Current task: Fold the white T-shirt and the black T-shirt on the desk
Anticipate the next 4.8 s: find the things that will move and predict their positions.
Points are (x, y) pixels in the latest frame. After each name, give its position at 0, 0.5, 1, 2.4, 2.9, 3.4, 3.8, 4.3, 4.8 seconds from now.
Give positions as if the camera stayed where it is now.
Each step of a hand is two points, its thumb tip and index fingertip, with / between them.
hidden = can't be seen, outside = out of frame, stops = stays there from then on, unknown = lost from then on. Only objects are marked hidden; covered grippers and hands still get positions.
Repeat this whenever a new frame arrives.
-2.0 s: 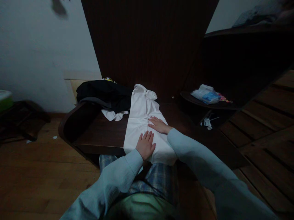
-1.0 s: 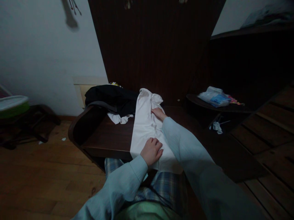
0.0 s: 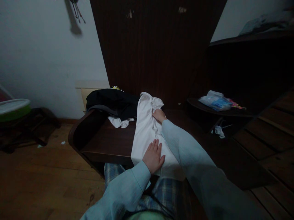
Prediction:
white T-shirt: (149, 131) (149, 130) (150, 133) (157, 153) (155, 128) (155, 128) (155, 129) (155, 129) (156, 132)
left hand: (164, 157)/(161, 145) (164, 157)/(161, 145) (165, 157)/(160, 145) (142, 194)/(144, 193) (138, 132)/(143, 135) (134, 146)/(131, 143) (135, 147)/(133, 141) (136, 145)/(136, 141) (134, 146)/(136, 143)
right hand: (152, 115)/(155, 114) (154, 111)/(155, 111) (148, 128)/(148, 121) (192, 194)/(187, 184) (178, 131)/(179, 134) (182, 145)/(185, 150) (184, 146)/(186, 148) (180, 148)/(182, 151) (184, 152)/(184, 154)

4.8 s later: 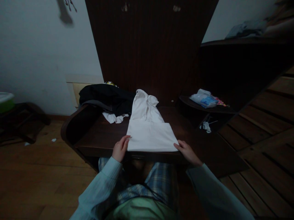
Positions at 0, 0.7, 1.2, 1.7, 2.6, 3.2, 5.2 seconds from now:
white T-shirt: (149, 126) (148, 127) (148, 127) (149, 127) (149, 125) (148, 127) (149, 135)
left hand: (128, 140)/(130, 137) (126, 146)/(128, 146) (129, 133)/(130, 130) (131, 122)/(131, 122) (129, 123)/(130, 119) (130, 125)/(130, 118) unknown
right hand: (173, 143)/(174, 146) (176, 145)/(176, 149) (172, 133)/(173, 131) (167, 122)/(167, 122) (168, 125)/(168, 122) (166, 128)/(167, 123) (153, 142)/(149, 137)

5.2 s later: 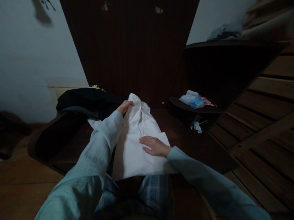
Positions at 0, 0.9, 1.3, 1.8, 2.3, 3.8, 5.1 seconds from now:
white T-shirt: (139, 142) (137, 142) (135, 142) (137, 136) (139, 144) (153, 143) (155, 138)
right hand: (143, 149)/(138, 144) (139, 137)/(140, 141) (133, 130)/(129, 123) (156, 114)/(159, 112) (166, 146)/(166, 149) (165, 128)/(163, 127) (150, 158)/(145, 156)

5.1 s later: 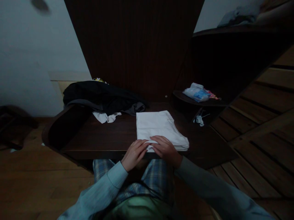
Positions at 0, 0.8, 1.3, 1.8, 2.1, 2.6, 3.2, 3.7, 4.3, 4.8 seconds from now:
white T-shirt: (158, 130) (162, 137) (161, 134) (155, 133) (157, 134) stops
left hand: (146, 150)/(151, 143) (165, 166)/(166, 163) (143, 140)/(143, 134) (131, 139)/(132, 134) (134, 130)/(135, 128) (133, 138)/(135, 137) (136, 140)/(138, 141) (140, 141)/(142, 140) (136, 137)/(138, 134) (136, 137)/(139, 135)
right hand: (154, 147)/(149, 146) (179, 147)/(171, 145) (177, 132)/(173, 129) (169, 125)/(166, 122) (172, 126)/(169, 121) (173, 125)/(176, 123) (181, 136)/(182, 141) (175, 142)/(173, 141) (180, 138)/(177, 137) (182, 134)/(179, 137)

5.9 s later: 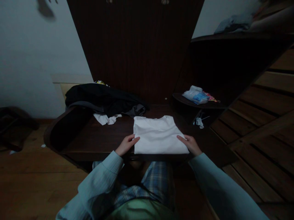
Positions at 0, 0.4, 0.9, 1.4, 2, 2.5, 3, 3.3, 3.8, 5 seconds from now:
left hand: (140, 138)/(140, 142) (139, 141)/(136, 147) (137, 154)/(138, 150) (134, 145)/(131, 148) (133, 146)/(128, 147) (137, 136)/(136, 140) (137, 134)/(131, 138) (137, 135)/(132, 139) (139, 124)/(137, 128) (139, 119)/(141, 118)
right hand: (178, 137)/(176, 139) (185, 141)/(183, 143) (184, 154)/(183, 152) (185, 147)/(189, 149) (185, 148)/(186, 144) (179, 138)/(178, 141) (176, 140)/(180, 142) (176, 139)/(180, 142) (175, 128)/(176, 131) (170, 120)/(169, 118)

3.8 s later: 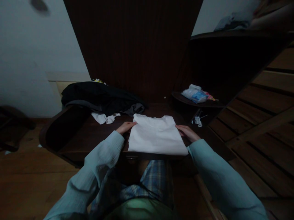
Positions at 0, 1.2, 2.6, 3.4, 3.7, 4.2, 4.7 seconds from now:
white T-shirt: (156, 135) (156, 135) (157, 143) (157, 144) (158, 131) (158, 128) (158, 128)
left hand: (138, 123)/(136, 127) (138, 119)/(140, 117) (140, 119)/(138, 118) (136, 141)/(138, 134) (138, 127)/(140, 124) (139, 127)/(135, 128) (139, 131)/(136, 133)
right hand: (174, 127)/(175, 130) (169, 119)/(168, 117) (168, 119)/(170, 117) (178, 137)/(180, 131) (174, 125)/(176, 121) (177, 131)/(178, 135) (178, 132)/(179, 136)

